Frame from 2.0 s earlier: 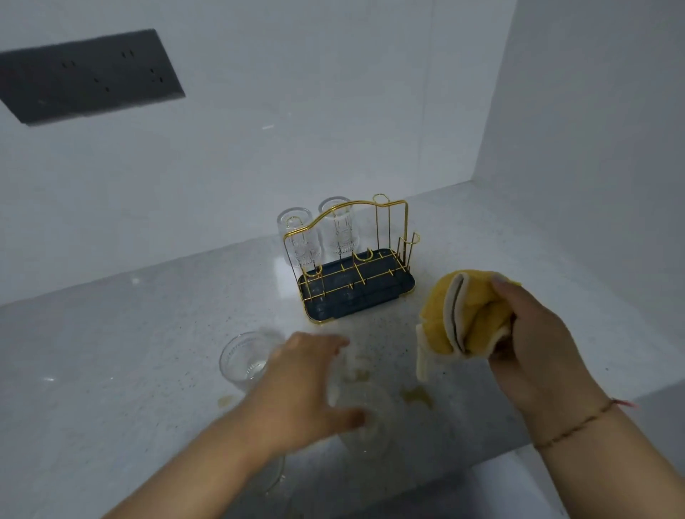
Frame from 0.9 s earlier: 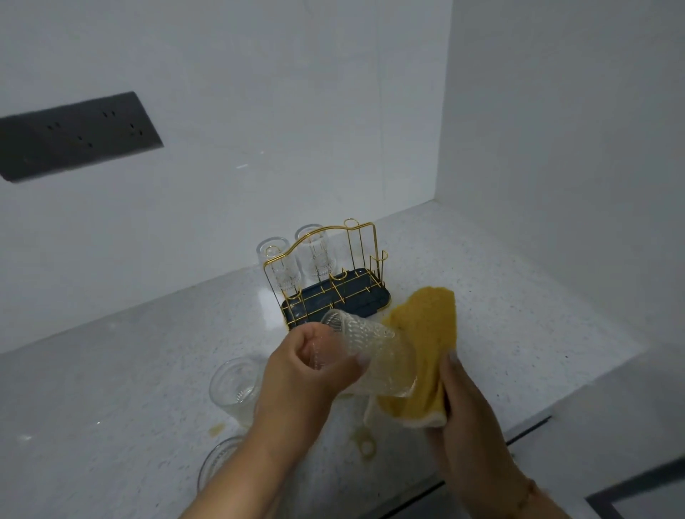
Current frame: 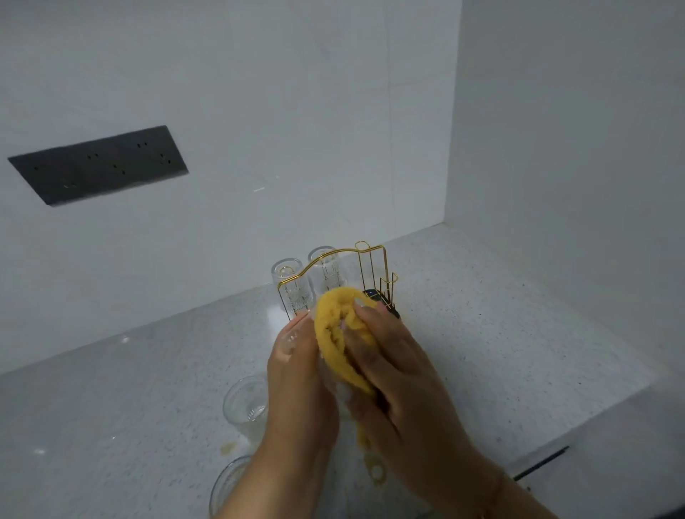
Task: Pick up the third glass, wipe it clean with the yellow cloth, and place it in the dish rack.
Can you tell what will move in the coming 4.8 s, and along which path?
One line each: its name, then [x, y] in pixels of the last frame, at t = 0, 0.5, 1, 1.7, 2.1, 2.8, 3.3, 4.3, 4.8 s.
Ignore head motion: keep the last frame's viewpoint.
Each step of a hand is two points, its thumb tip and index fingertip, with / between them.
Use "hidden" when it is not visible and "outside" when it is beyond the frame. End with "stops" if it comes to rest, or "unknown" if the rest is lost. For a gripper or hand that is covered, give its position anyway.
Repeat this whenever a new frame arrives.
yellow cloth with white trim: [345, 337] [342, 339] [376, 307] [371, 285] [367, 300] [363, 322] [351, 278] [353, 319] [342, 348]
clear embossed drinking glass: [326, 348] [321, 359] [334, 339] [330, 320] [331, 329] [303, 305] [324, 350] [321, 351] [345, 341]
left hand: [331, 321]/[347, 318] [327, 302]/[341, 312] [358, 299]/[321, 287] [367, 300]/[322, 268] [324, 288]/[353, 275] [322, 283]/[346, 273] [349, 350]/[348, 323] [345, 348]/[362, 334] [325, 276]/[367, 316]
right hand: [340, 375]/[331, 314] [343, 353]/[344, 288] [370, 306]/[365, 278] [371, 276]/[362, 268] [374, 292]/[336, 279] [344, 311]/[322, 317] [350, 272]/[357, 261] [387, 401]/[361, 339] [367, 388]/[351, 353]

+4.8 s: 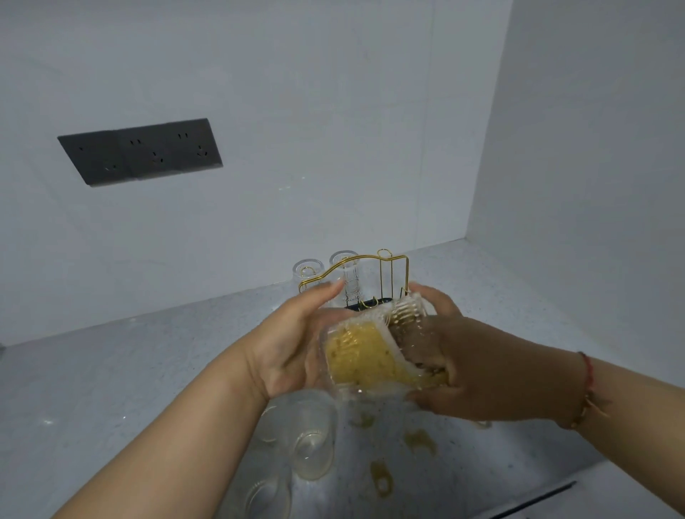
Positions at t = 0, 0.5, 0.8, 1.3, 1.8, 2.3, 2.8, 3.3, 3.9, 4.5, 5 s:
yellow cloth with white trim: [372, 355] [388, 346] [390, 352] [375, 357] [354, 358] [352, 369] [381, 381] [392, 352] [375, 335] [381, 329] [382, 312]
clear embossed drinking glass: [380, 349] [390, 344] [390, 350] [377, 358] [365, 361] [361, 362] [382, 376] [363, 356] [361, 343] [378, 352] [368, 351]
left hand: [364, 282]/[397, 325] [392, 336]/[375, 315] [396, 392]/[375, 309] [382, 363]/[361, 319] [347, 321]/[352, 324] [350, 327]/[353, 331] [389, 429]/[372, 310] [357, 402]/[352, 333] [387, 391]/[362, 342] [414, 412]/[382, 340] [371, 349]/[432, 359]
right hand: [396, 399]/[380, 361] [429, 466]/[369, 366] [420, 445]/[374, 376] [406, 427]/[352, 379] [384, 470]/[337, 369] [371, 470]/[325, 373] [399, 393]/[349, 370] [435, 283]/[396, 338] [369, 327]/[375, 332] [355, 304]/[380, 324] [385, 307]/[372, 304]

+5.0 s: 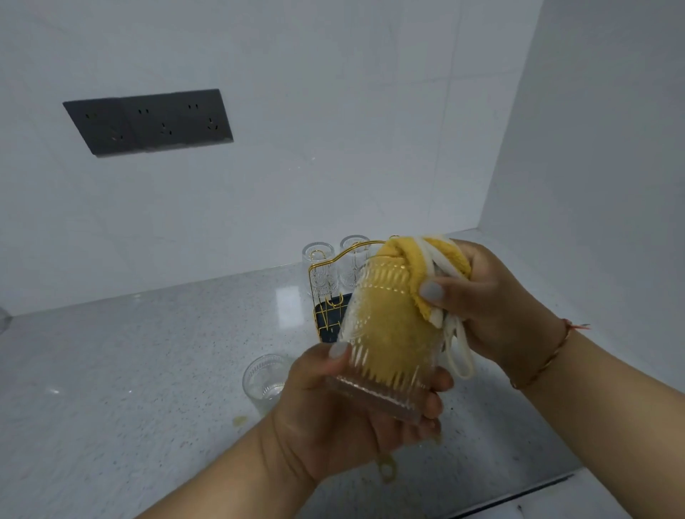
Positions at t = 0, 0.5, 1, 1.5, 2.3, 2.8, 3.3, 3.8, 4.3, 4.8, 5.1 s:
yellow cloth with white trim: [410, 300] [395, 311] [464, 310] [428, 355] [435, 287] [461, 259] [488, 249] [486, 251] [494, 260] [491, 263] [459, 275]
clear embossed drinking glass: [391, 339] [382, 365] [365, 294] [380, 281] [385, 324] [409, 264] [396, 198] [397, 238] [394, 257] stops
left hand: [397, 338]/[457, 351] [413, 362]/[412, 323] [396, 319]/[361, 263] [420, 308]/[376, 247] [414, 312]/[420, 306] [408, 264]/[381, 253] [411, 188]/[387, 167] [415, 230]/[397, 207] [413, 251]/[394, 227] [405, 232]/[388, 217] [380, 221]/[364, 210]
right hand: [419, 295]/[396, 291] [389, 298]/[404, 310] [462, 302]/[461, 280] [462, 319]/[429, 315] [420, 303]/[419, 301] [467, 232]/[452, 245] [513, 225]/[483, 233] [517, 226]/[477, 242] [524, 241]/[491, 248] [522, 236]/[485, 249] [487, 246]/[453, 259]

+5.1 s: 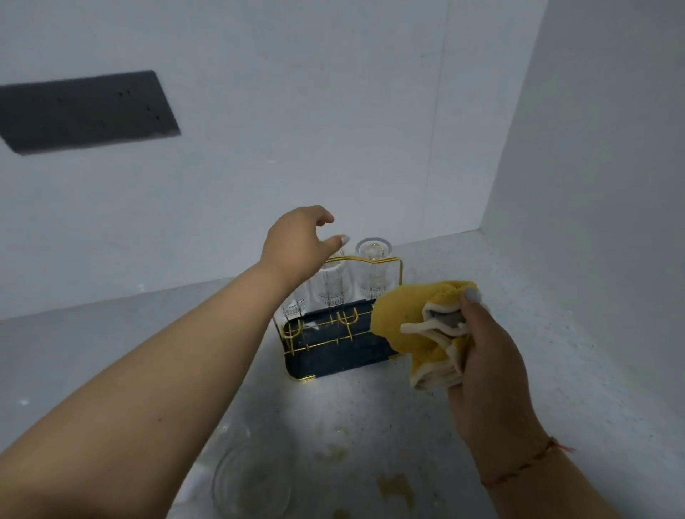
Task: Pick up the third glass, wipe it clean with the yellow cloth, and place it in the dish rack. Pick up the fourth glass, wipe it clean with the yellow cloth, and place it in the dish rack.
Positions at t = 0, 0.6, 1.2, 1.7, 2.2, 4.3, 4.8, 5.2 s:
yellow cloth with white trim: [425, 329] [305, 413] [297, 454] [315, 455] [300, 428] hidden hidden hidden
clear embossed drinking glass: [152, 475] [152, 475] [175, 462] [90, 459] outside hidden hidden hidden
left hand: [346, 235]/[330, 219] [197, 416]/[189, 366] [223, 468]/[202, 390] [178, 404]/[151, 381] [186, 419]/[208, 381] unknown
right hand: [463, 291]/[420, 303] [338, 364]/[308, 378] [317, 429]/[306, 401] [320, 430]/[319, 408] [298, 449]/[288, 396] unknown

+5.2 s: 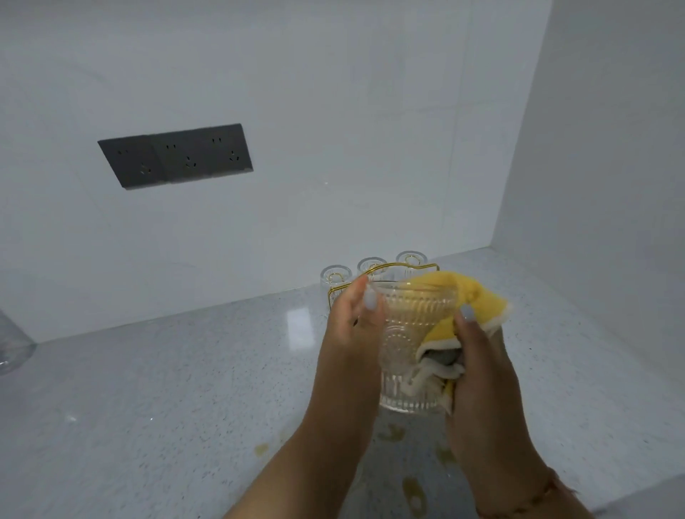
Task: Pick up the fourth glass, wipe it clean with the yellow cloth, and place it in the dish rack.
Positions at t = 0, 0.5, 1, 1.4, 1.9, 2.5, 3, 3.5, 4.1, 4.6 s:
yellow cloth with white trim: hidden [442, 328] [433, 325] [435, 325] [463, 337] [432, 342] [415, 374] [401, 374] [407, 369] [408, 355]
clear embossed drinking glass: [412, 346] [383, 337] [383, 359] [383, 349] [343, 327] [363, 374] [358, 388] [372, 384] [396, 365] [395, 356]
left hand: [395, 285]/[384, 269] [370, 277]/[407, 279] [408, 326]/[416, 297] [423, 335]/[399, 306] [340, 303]/[366, 305] [389, 368]/[381, 340] [390, 389]/[383, 354] [391, 381]/[403, 361] [362, 309]/[406, 365] [394, 353]/[385, 325]

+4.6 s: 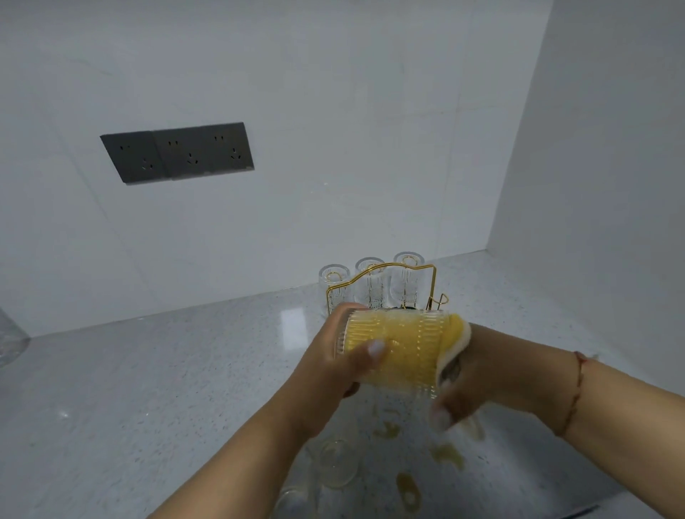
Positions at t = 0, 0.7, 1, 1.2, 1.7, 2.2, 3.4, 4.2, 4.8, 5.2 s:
yellow cloth with white trim: [407, 349] [410, 342] [400, 364] [411, 358] [408, 365] [416, 362] [413, 341] [414, 334] [422, 302] [406, 308]
clear embossed drinking glass: [394, 350] [394, 341] [391, 358] [398, 356] [397, 354] [407, 366] [388, 349] [406, 373] [402, 343] [397, 352]
left hand: [394, 346]/[384, 321] [385, 321]/[382, 307] [385, 311]/[388, 333] [394, 326]/[386, 322] [396, 313]/[390, 321] [414, 424]/[397, 318] [372, 389]/[365, 326] [423, 392]/[409, 355] [401, 342]/[444, 357] [428, 368]/[427, 338]
right hand: [446, 453]/[378, 378] [409, 427]/[361, 339] [395, 383]/[374, 318] [390, 417]/[365, 348] [389, 433]/[364, 371] [406, 379]/[392, 348] [410, 303]/[426, 341] [389, 306]/[435, 335] [399, 272]/[440, 301] [371, 279]/[420, 296]

